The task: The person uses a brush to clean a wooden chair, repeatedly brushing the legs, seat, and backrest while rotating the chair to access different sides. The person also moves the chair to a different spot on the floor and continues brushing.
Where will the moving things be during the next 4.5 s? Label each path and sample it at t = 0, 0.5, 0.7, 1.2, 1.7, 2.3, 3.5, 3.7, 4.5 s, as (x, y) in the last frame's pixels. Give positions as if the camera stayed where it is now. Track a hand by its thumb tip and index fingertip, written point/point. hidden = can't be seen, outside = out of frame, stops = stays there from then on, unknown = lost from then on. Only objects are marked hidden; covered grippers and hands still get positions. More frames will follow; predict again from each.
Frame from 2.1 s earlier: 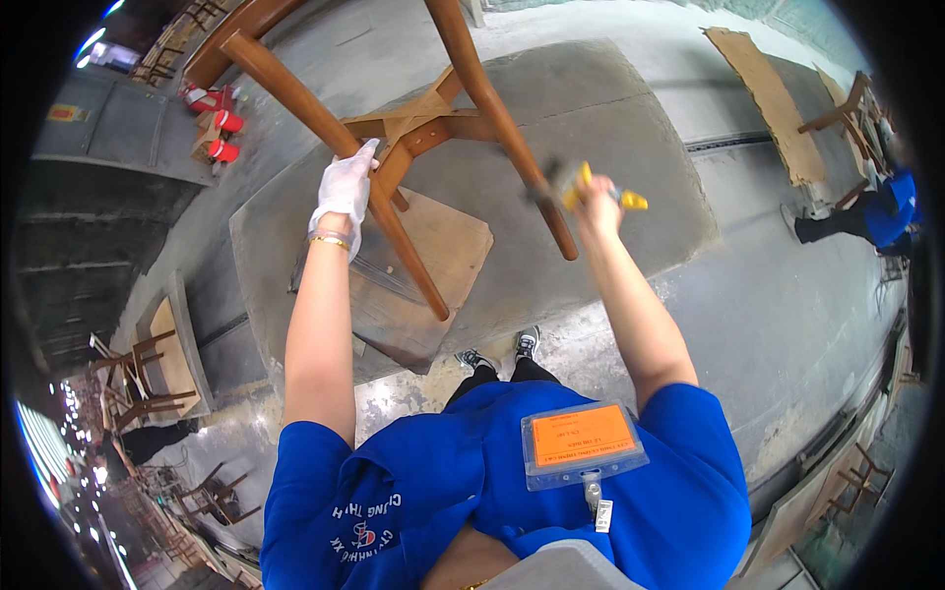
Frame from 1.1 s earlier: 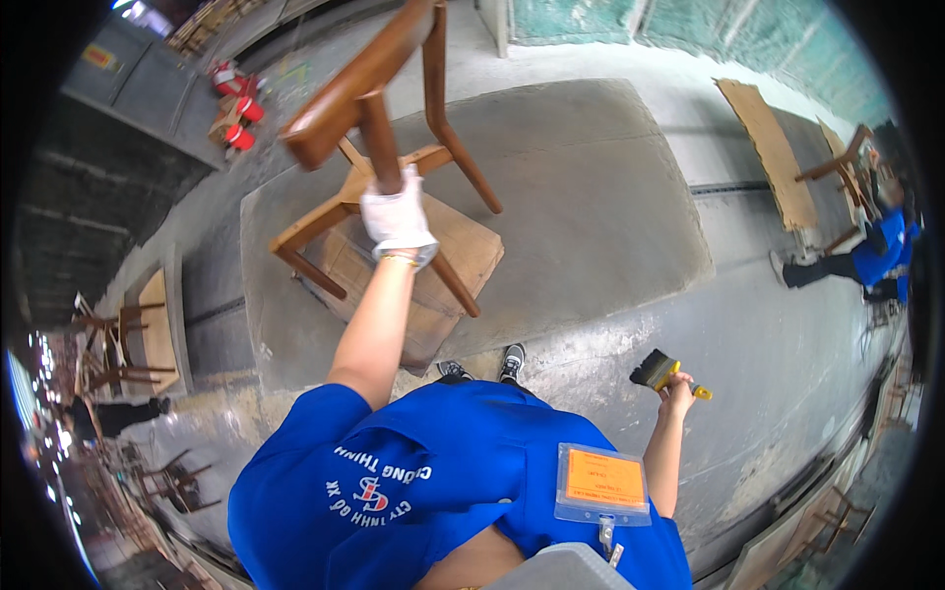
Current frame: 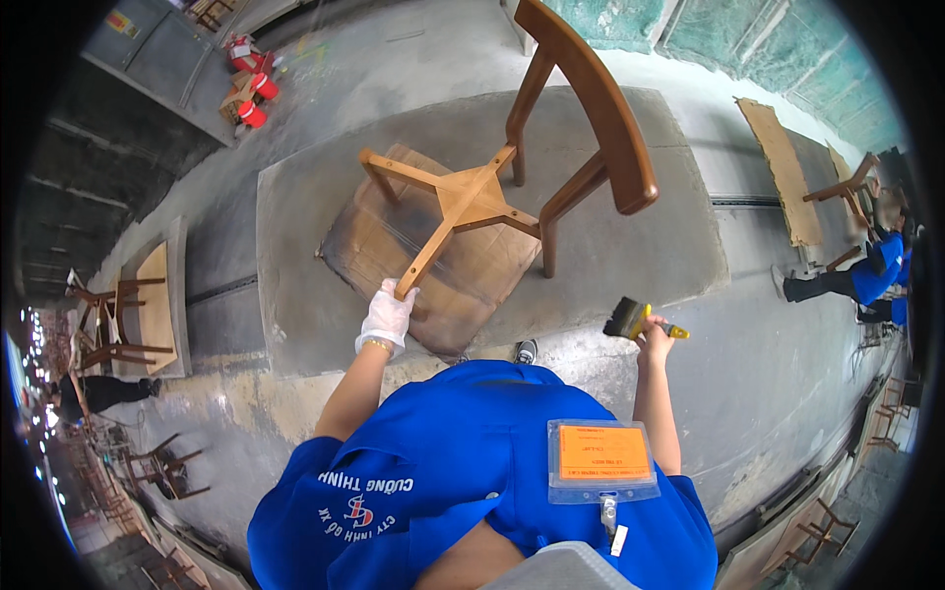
wooden chair frame: (471, 196) (454, 177) (450, 173) (449, 168) (447, 158) (454, 158) (474, 155) (475, 153) (481, 152)
yellow-handled paintbrush: (642, 322) (591, 182) (557, 104) (545, 140) (540, 192) (535, 147) (575, 112) (579, 241) (541, 203)
left hand: (415, 291)/(398, 287) (386, 253)/(375, 233) (384, 244)/(381, 225) (382, 227)/(379, 210) (369, 204)/(361, 186) (376, 204)/(364, 184) (394, 205)/(384, 188) (393, 198)/(387, 181) (395, 200)/(390, 179)
right hand: (643, 321)/(649, 319) (590, 202)/(597, 211) (559, 131)/(565, 131) (557, 161)/(553, 159) (554, 207)/(548, 207) (549, 155)/(548, 157) (581, 129)/(574, 128) (579, 263)/(582, 263) (536, 217)/(533, 217)

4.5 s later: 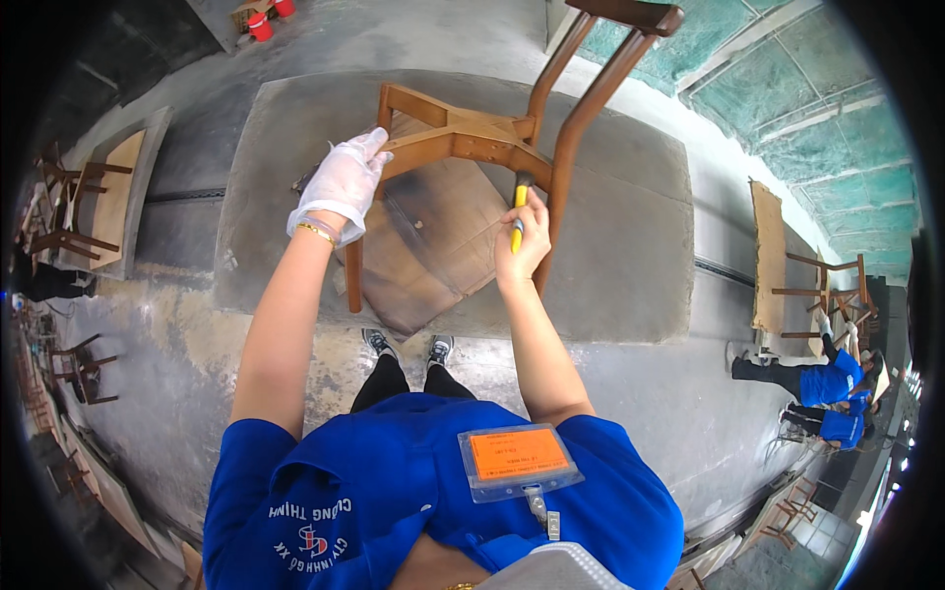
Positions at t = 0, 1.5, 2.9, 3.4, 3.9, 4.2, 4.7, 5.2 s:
wooden chair frame: (480, 136) (483, 135) (489, 151) (503, 154) (510, 157) (512, 179) (508, 228) (470, 181)
yellow-handled paintbrush: (521, 206) (396, 196) (375, 262) (392, 224) (436, 361) (522, 404) (562, 424) (586, 393)
left hand: (374, 156)/(377, 132) (358, 109)/(383, 123) (407, 125)/(425, 153) (425, 118)/(437, 154) (432, 176)/(433, 153) (449, 237)/(444, 240) (477, 283)/(475, 279) (481, 240)/(482, 244)
right hand: (511, 219)/(509, 218) (398, 218)/(401, 228) (378, 283)/(377, 279) (390, 239)/(398, 239) (432, 373)/(429, 371) (515, 406)/(514, 407) (557, 428)/(555, 423) (584, 397)/(584, 394)

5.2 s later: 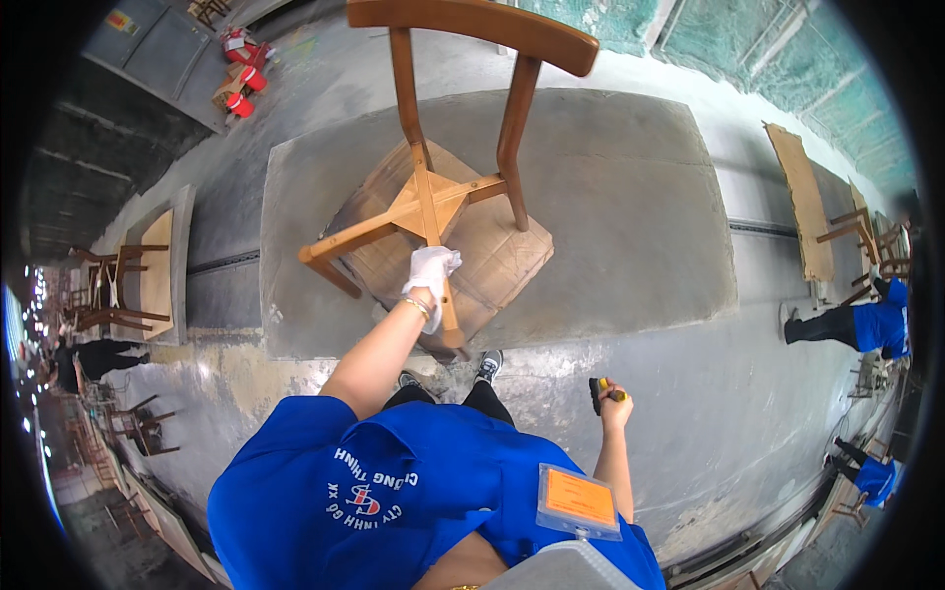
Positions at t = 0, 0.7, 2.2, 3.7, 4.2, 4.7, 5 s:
wooden chair frame: (427, 204) (438, 211) (412, 179) (402, 177) (393, 186) stops
yellow-handled paintbrush: (605, 392) (582, 376) (553, 364) (561, 240) (502, 244) (433, 220) (415, 219)
left hand: (452, 257)/(453, 261) (378, 303)/(366, 284) (343, 204)/(346, 188) (344, 194)/(351, 179) (345, 206)/(357, 194) (340, 213)/(350, 200) (331, 203)/(347, 190)
right hand: (604, 397)/(603, 395) (579, 378)/(578, 374) (560, 357)/(569, 364) (550, 236)/(551, 248) (489, 256)/(480, 257) (424, 226)/(427, 238) (409, 230)/(417, 237)

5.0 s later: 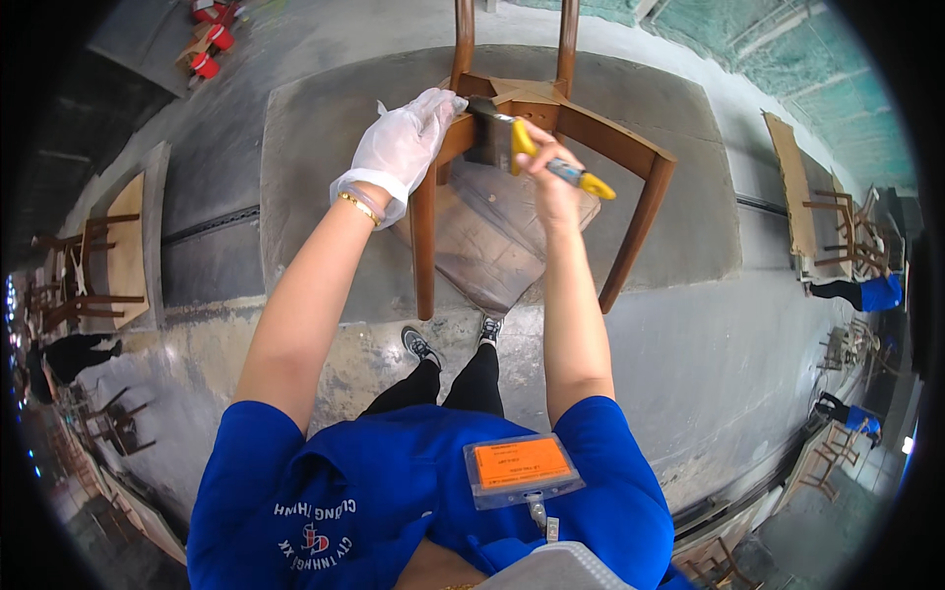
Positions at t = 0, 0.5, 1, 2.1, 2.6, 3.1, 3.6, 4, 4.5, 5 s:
wooden chair frame: (524, 100) (532, 97) (536, 101) (531, 104) (537, 104) (529, 104) (536, 114) (546, 140) (516, 166) (457, 163)
yellow-handled paintbrush: (526, 145) (533, 137) (456, 261) (452, 269) (553, 162) (451, 293) (454, 289) (620, 361) (648, 396) (669, 339)
left hand: (451, 105)/(449, 101) (441, 83)/(448, 105) (452, 71)/(465, 102) (463, 78)/(476, 105) (467, 86)/(492, 87) (481, 94)/(489, 102) (491, 147)/(484, 139) (512, 197)/(512, 203) (511, 226)/(511, 226) (510, 175)/(516, 179)
right hand: (515, 155)/(528, 163) (522, 148)/(536, 160) (460, 279)/(474, 276) (458, 283)/(464, 283) (528, 168)/(539, 182) (448, 309)/(446, 308) (463, 302)/(465, 309) (613, 364)/(619, 369) (651, 394)/(654, 393) (669, 345)/(672, 342)

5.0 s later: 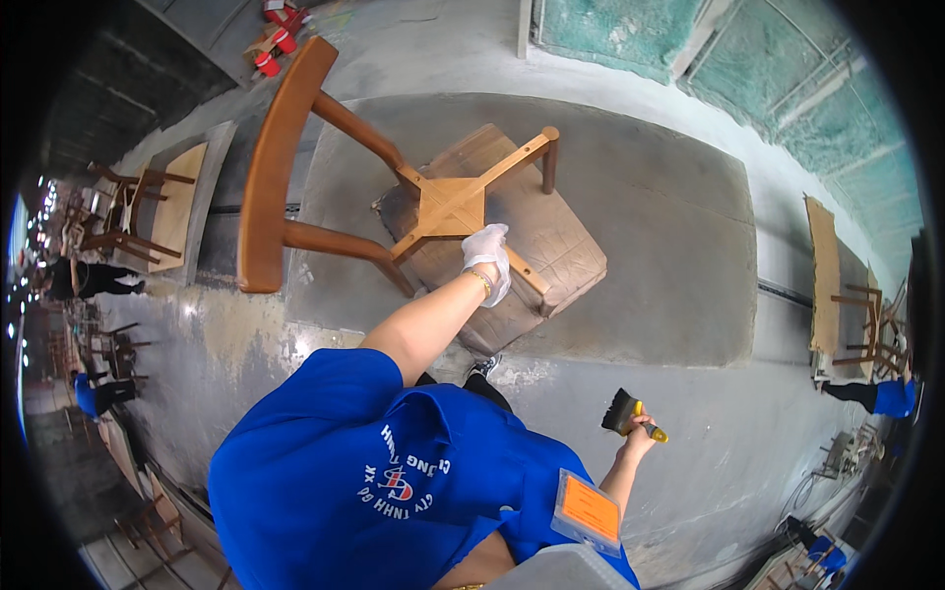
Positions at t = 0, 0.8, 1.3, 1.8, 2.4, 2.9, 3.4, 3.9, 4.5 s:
wooden chair frame: (450, 206) (447, 208) (437, 194) (439, 185) (442, 187) (441, 188) (442, 186) (442, 187) (434, 190)
yellow-handled paintbrush: (633, 417) (623, 385) (586, 353) (594, 345) (596, 369) (602, 341) (601, 300) (606, 226) (504, 243)
left hand: (498, 226)/(504, 230) (406, 254)/(400, 252) (384, 229)/(382, 215) (386, 229)/(382, 210) (385, 230)/(382, 214) (384, 229)/(381, 212) (386, 231)/(382, 216) (380, 216)/(374, 188) (374, 204)/(370, 179)
right hand: (632, 424)/(635, 421) (627, 381)/(630, 389) (592, 348)/(599, 353) (600, 331)/(604, 337) (605, 344)/(609, 348) (609, 336)/(612, 342) (611, 304)/(620, 312) (607, 236)/(611, 258) (490, 250)/(491, 257)

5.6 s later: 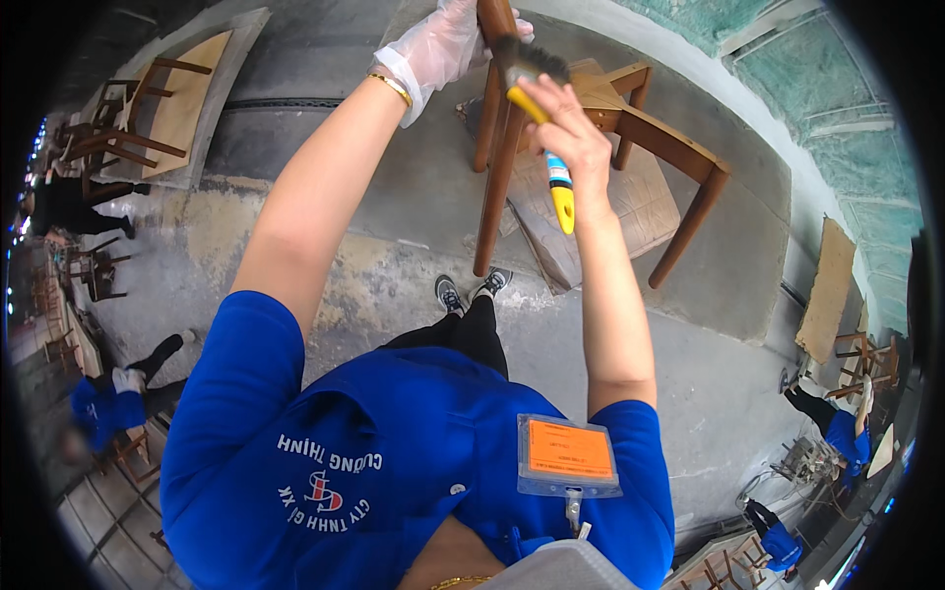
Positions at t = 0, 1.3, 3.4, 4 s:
wooden chair frame: (591, 97) (586, 104) (625, 134) (626, 127)
yellow-handled paintbrush: (540, 118) (500, 304) (684, 275) (689, 268)
left hand: outside/(512, 15) outside (541, 17)/(551, 21) (565, 109)/(554, 100)
right hand: (532, 148)/(542, 154) (494, 305)/(488, 303) (690, 270)/(694, 278) (688, 275)/(692, 284)

